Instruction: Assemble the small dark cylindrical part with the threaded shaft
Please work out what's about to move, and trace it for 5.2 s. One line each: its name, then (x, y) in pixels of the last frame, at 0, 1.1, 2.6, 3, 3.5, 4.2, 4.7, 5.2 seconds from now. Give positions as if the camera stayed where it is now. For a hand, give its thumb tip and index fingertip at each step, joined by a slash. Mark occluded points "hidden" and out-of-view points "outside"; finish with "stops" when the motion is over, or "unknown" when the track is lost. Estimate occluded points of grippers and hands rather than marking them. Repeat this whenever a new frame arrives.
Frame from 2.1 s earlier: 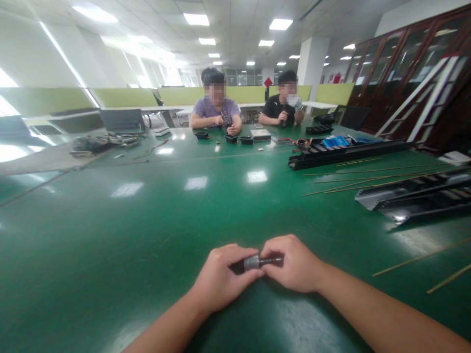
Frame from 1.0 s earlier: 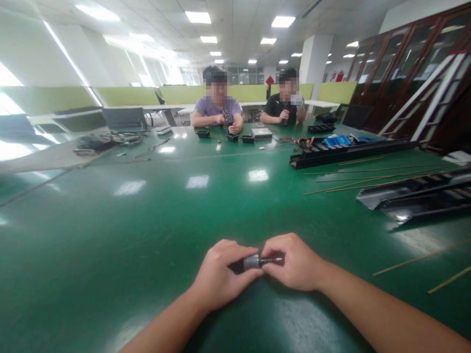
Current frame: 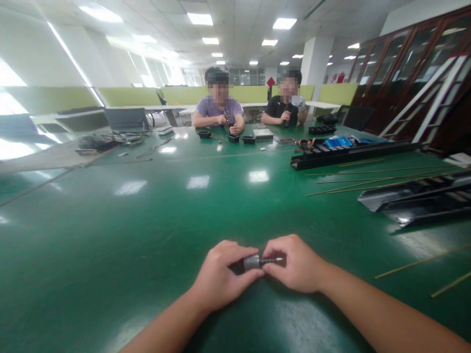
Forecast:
dark and silver cylindrical part with shaft: (252, 262) (249, 259) (246, 252) (246, 250) (244, 249) stops
small dark coil spring: (269, 260) (267, 257) (267, 251) (269, 248) (270, 248) stops
left hand: (262, 271)/(260, 256) (258, 267)/(256, 252) (253, 259)/(252, 244) (252, 257)/(251, 243) (251, 255)/(250, 241) stops
right hand: (266, 268)/(266, 267) (266, 264)/(266, 262) (267, 256)/(265, 257) (268, 255)/(266, 256) (269, 253)/(266, 253) stops

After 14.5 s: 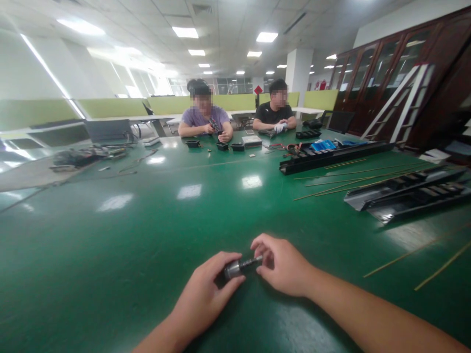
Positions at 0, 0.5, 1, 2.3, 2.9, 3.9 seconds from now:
dark and silver cylindrical part with shaft: (234, 269) (236, 275) (239, 277) stops
small dark coil spring: (249, 264) (252, 270) (254, 273) stops
left hand: (239, 278)/(242, 261) (239, 282)/(237, 270) (243, 285)/(240, 273) stops
right hand: (261, 271)/(251, 253) (260, 281)/(249, 268) (257, 284)/(249, 276) (256, 281)/(252, 280) stops

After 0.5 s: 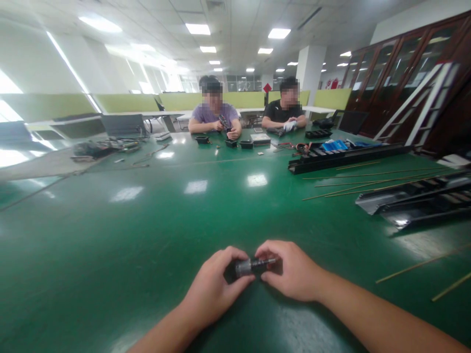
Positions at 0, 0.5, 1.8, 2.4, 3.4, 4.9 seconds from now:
right hand: (267, 276)/(257, 262) (265, 278)/(258, 270) (264, 275)/(260, 274) (264, 275)/(261, 274) (264, 276)/(263, 273) (263, 271)/(264, 270)

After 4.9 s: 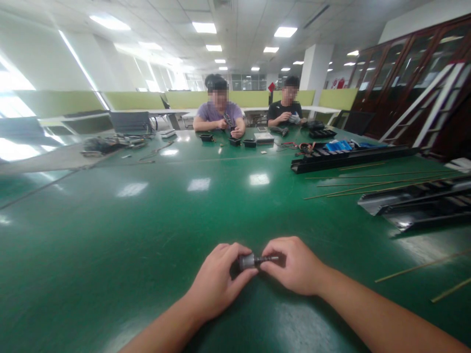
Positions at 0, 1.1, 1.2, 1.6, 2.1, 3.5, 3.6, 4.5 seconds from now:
dark and silver cylindrical part with shaft: (248, 262) (246, 259) (246, 258) (245, 257) (244, 257) (241, 255) stops
small dark coil spring: (264, 259) (264, 257) (264, 256) (264, 255) (264, 255) (269, 253) (269, 253) (274, 251)
left hand: (252, 269)/(250, 258) (251, 266)/(248, 255) (250, 266)/(248, 254) (248, 266)/(247, 253) (248, 263)/(247, 251) (246, 263)/(243, 249) stops
right hand: (264, 266)/(265, 265) (264, 263)/(266, 263) (264, 263)/(266, 263) (266, 261)/(268, 262) (266, 261)/(268, 261) (268, 259)/(269, 259) stops

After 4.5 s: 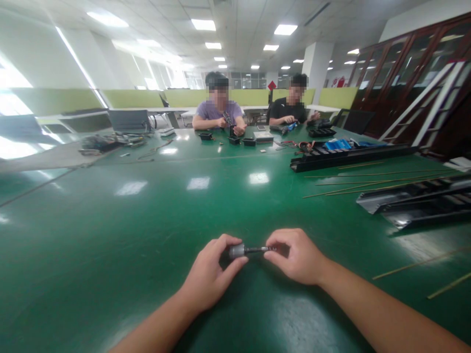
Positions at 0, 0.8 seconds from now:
dark and silver cylindrical part with shaft: (238, 251) (223, 236)
left hand: (243, 258)/(240, 246) (231, 237)/(220, 237)
right hand: (267, 256)/(268, 256) (265, 247)/(283, 263)

